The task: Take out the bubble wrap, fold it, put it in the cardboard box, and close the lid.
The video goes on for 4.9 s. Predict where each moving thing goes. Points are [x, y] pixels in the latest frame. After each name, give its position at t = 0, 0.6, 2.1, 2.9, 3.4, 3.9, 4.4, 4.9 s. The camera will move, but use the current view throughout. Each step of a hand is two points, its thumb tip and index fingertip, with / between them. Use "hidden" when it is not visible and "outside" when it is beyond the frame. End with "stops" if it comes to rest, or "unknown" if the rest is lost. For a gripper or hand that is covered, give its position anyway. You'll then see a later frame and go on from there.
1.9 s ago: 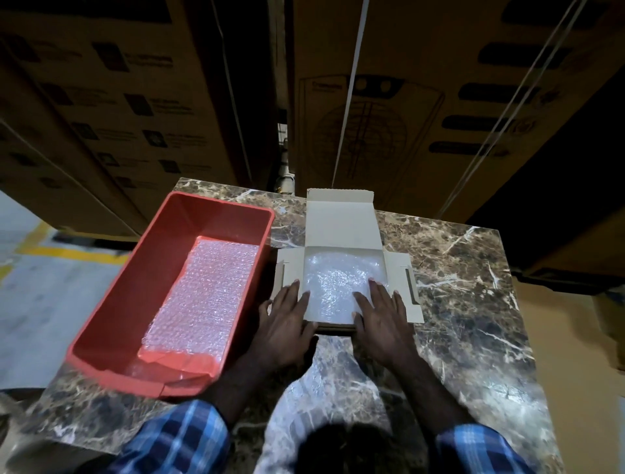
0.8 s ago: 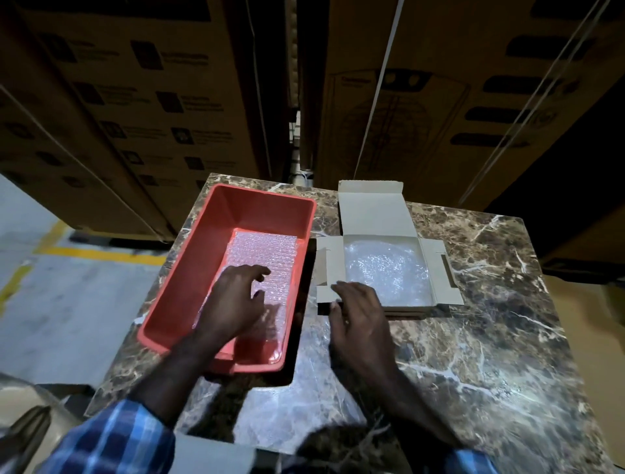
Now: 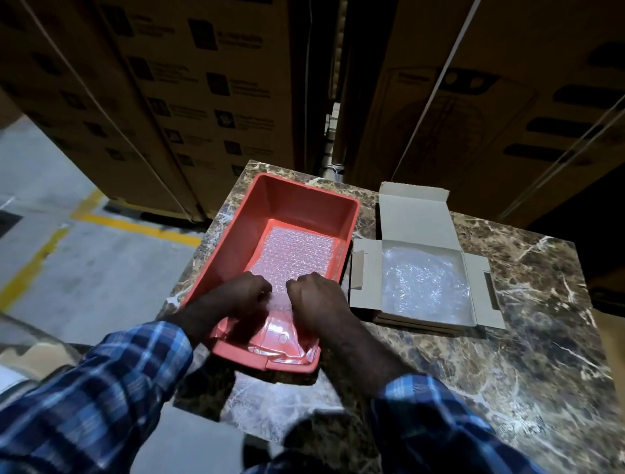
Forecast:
clear bubble wrap sheet: [288, 271] [288, 270] [279, 294] outside outside outside outside [507, 443]
left hand: [263, 304]/[259, 303] [261, 311]/[264, 303] [262, 261]/[260, 262] outside outside outside outside [384, 397]/[388, 409]
right hand: [304, 306]/[298, 291] [301, 295]/[294, 282] [310, 260]/[299, 257] outside outside outside outside [409, 459]/[400, 411]

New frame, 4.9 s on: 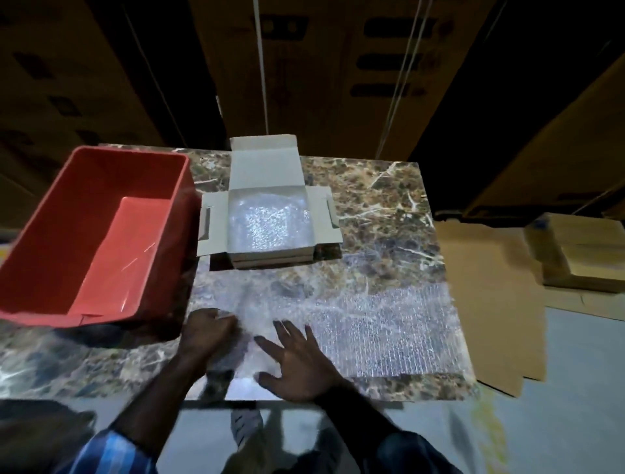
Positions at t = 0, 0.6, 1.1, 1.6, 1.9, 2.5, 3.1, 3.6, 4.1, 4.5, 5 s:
clear bubble wrap sheet: [337, 330] [294, 329] [343, 315] [363, 335] [357, 334] [368, 332] [309, 320] [318, 328] [309, 328] [307, 325] [280, 244]
left hand: [234, 326]/[234, 334] [184, 318]/[185, 323] [326, 327]/[329, 302] [334, 353]/[329, 319] [331, 357]/[326, 324] [290, 328]/[320, 311] [271, 355]/[273, 346] [296, 301]/[293, 306] [297, 325]/[299, 306] [301, 359]/[298, 314] [263, 248]/[269, 224]
right hand: [260, 371]/[257, 336] [300, 319]/[311, 297] [317, 296]/[317, 304] [404, 311]/[408, 322] [413, 319]/[415, 300] [344, 337]/[349, 332] [314, 370]/[313, 373] [346, 321]/[352, 339] [324, 329]/[329, 305] [305, 365]/[324, 322] [315, 265]/[306, 231]

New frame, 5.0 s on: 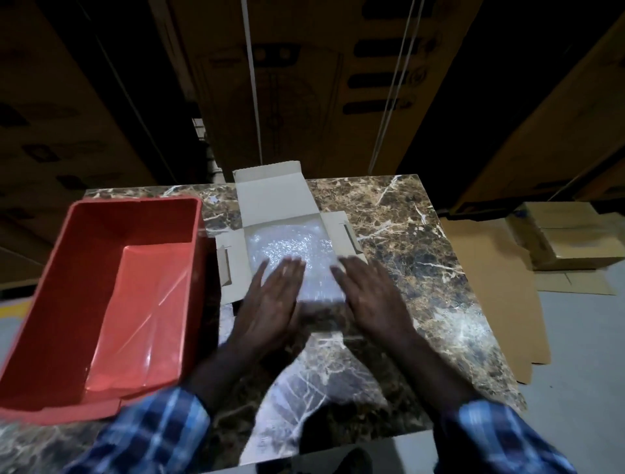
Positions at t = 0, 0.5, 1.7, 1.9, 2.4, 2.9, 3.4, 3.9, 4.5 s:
clear bubble wrap sheet: [314, 283] [287, 246] [289, 234] [291, 238] [294, 238] [296, 235] [295, 239] [295, 243] [299, 239]
left hand: [301, 291]/[300, 263] [273, 278]/[272, 248] [280, 273]/[271, 227] [276, 276]/[276, 227] [262, 282]/[276, 225] [261, 273]/[249, 231] [255, 274]/[228, 251] [260, 270]/[250, 253] [233, 271]/[241, 271]
right hand: [352, 299]/[339, 265] [306, 274]/[297, 240] [296, 274]/[288, 227] [305, 274]/[286, 225] [326, 261]/[294, 221] [315, 257]/[305, 212] [323, 253]/[311, 224] [312, 256]/[305, 231] [355, 244]/[352, 252]

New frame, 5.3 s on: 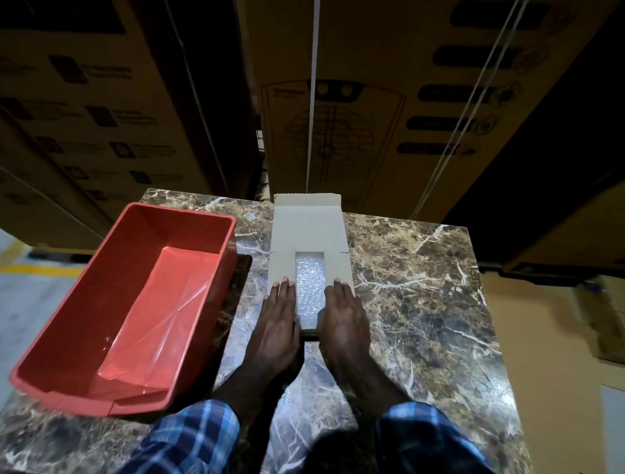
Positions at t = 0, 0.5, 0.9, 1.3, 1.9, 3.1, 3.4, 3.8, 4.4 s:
left hand: [295, 315]/[289, 283] [287, 323]/[293, 298] [291, 303]/[328, 275] [283, 297]/[335, 280] [286, 306]/[327, 281] [270, 310]/[277, 291] [283, 311]/[269, 277] [271, 321]/[271, 323] [270, 326]/[273, 319]
right hand: [330, 315]/[328, 295] [335, 309]/[330, 298] [334, 309]/[329, 289] [354, 261]/[354, 256] [351, 251]/[345, 242] [322, 320]/[330, 285] [324, 322]/[334, 285] [322, 320]/[322, 290] [320, 323]/[320, 292]

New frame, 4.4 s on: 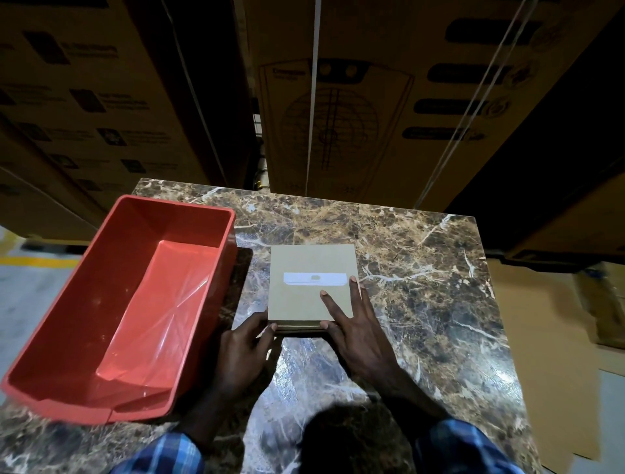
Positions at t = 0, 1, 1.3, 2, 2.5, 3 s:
left hand: [274, 325]/[277, 317] [270, 329]/[268, 328] [268, 331]/[266, 327] [271, 326]/[261, 317] [272, 325]/[274, 291] [281, 322]/[281, 284]
right hand: [326, 320]/[325, 289] [285, 330]/[271, 302] [286, 327]/[272, 305] [285, 329]/[272, 307] [308, 316]/[316, 281] [329, 319]/[341, 283]

